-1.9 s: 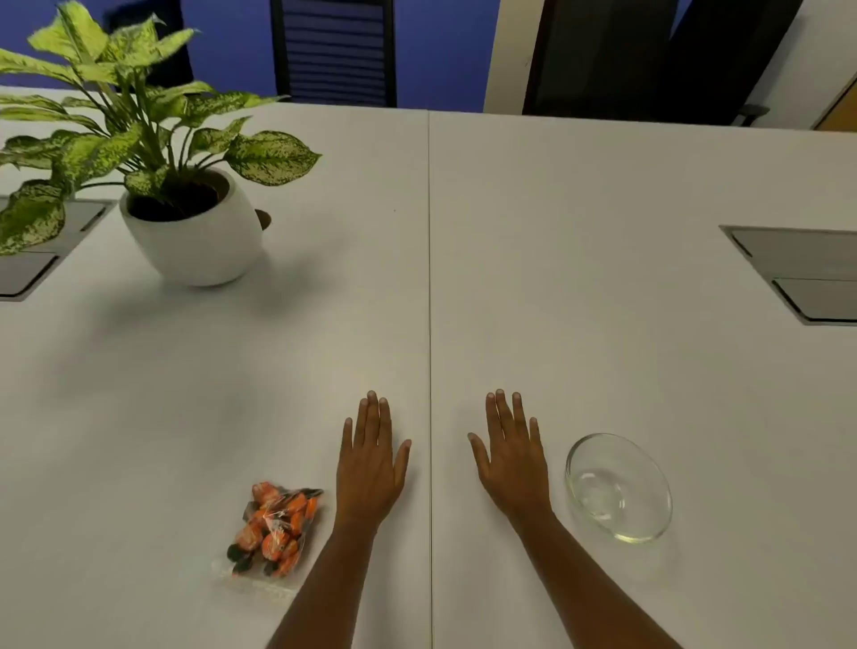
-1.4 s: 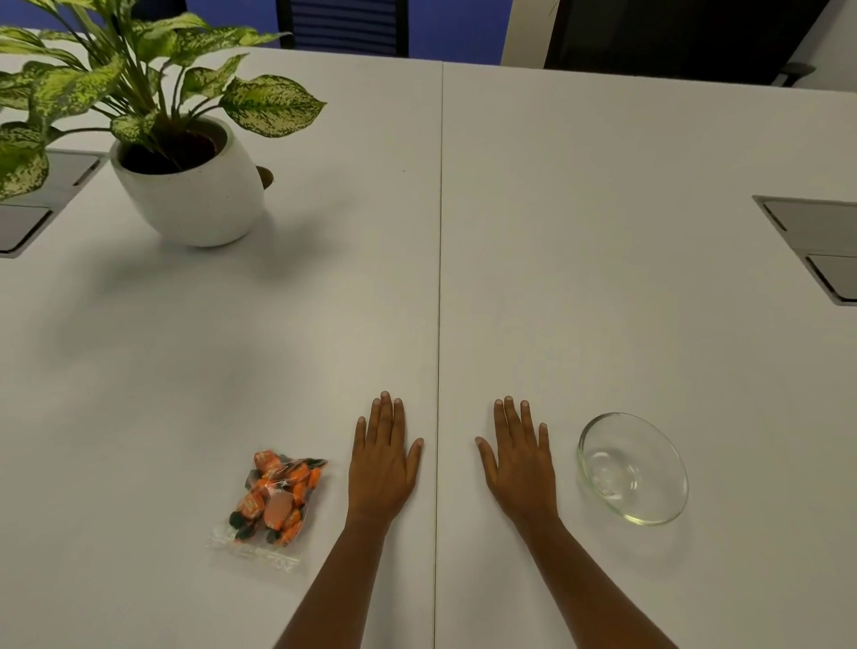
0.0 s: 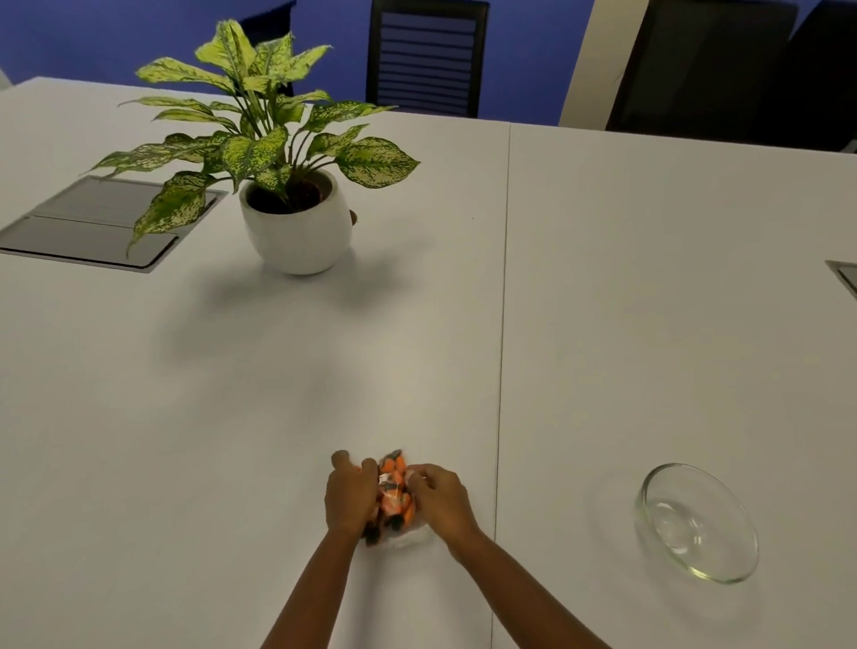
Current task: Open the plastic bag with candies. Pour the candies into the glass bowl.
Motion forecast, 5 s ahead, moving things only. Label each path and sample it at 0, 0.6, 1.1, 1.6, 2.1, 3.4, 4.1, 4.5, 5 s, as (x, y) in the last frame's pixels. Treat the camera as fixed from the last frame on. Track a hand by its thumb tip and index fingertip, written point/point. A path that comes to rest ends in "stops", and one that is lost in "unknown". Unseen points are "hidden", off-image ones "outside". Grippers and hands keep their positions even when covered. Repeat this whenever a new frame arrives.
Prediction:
clear plastic zip bag: (390, 499) (490, 455) (542, 482) (548, 480) (558, 481) (592, 464) (711, 473) (781, 504) (760, 507)
orange and black wrapped candies: (390, 495) (483, 451) (537, 493) (539, 491) (549, 481) (571, 453) (698, 469) (775, 501) (741, 516)
left hand: (365, 462)/(349, 459) (462, 452)/(480, 451) (548, 431)/(538, 445) (541, 440)/(551, 450) (550, 432)/(544, 447) (560, 410)/(563, 423) (669, 420)/(661, 425) (689, 471)/(689, 466) (648, 490)/(663, 502)
right hand: (412, 470)/(405, 469) (516, 454)/(509, 449) (541, 451)/(543, 464) (542, 445)/(543, 444) (559, 431)/(565, 450) (612, 438)/(587, 444) (712, 443)/(675, 443) (806, 470)/(796, 475) (807, 484)/(785, 463)

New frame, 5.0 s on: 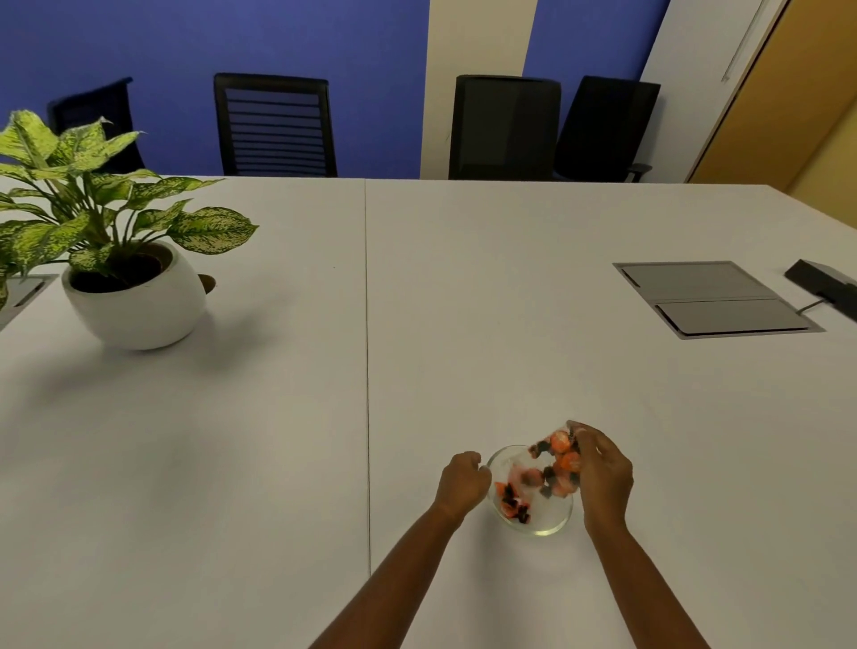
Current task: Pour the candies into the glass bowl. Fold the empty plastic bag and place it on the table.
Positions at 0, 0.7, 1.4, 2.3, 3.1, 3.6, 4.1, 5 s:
clear plastic zip bag: (546, 463) (532, 422) (437, 448) (417, 426) (304, 466) (299, 477) (274, 479) (288, 479)
orange and black wrapped candies: (544, 475) (520, 491) stops
left hand: (481, 475)/(487, 481) (520, 469)/(482, 427) (423, 418)/(423, 423) (387, 433)/(391, 443) (274, 459)/(252, 452) (300, 494)/(274, 453) (322, 445)/(307, 425) (486, 456)/(512, 462)
right hand: (579, 436)/(567, 424) (575, 396)/(566, 381) (446, 425)/(446, 424) (438, 407)/(439, 412) (321, 497)/(336, 468) (317, 506)/(314, 470) (370, 451)/(372, 421) (572, 472)/(544, 467)

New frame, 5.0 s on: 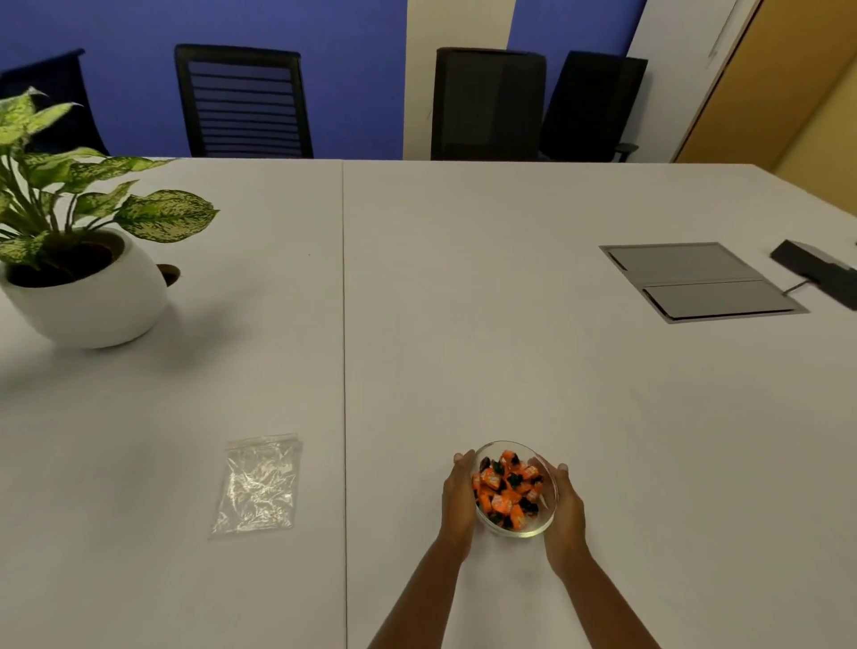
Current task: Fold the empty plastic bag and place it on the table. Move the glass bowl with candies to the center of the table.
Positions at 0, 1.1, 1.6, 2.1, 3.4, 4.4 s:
glass bowl: (513, 490) (385, 372) (347, 297) (342, 287) (340, 284) (328, 277)
orange and black wrapped candies: (509, 491) (381, 368) (344, 292) (340, 283) (339, 282) (327, 273)
left hand: (468, 453)/(496, 458) (340, 357)/(364, 353) (309, 287)/(329, 290) (309, 280)/(325, 282) (301, 279)/(312, 289) (332, 407)/(313, 384)
right hand: (558, 467)/(529, 462) (415, 352)/(401, 354) (372, 283)/(362, 286) (367, 276)/(355, 277) (376, 270)/(371, 281) (395, 409)/(406, 383)

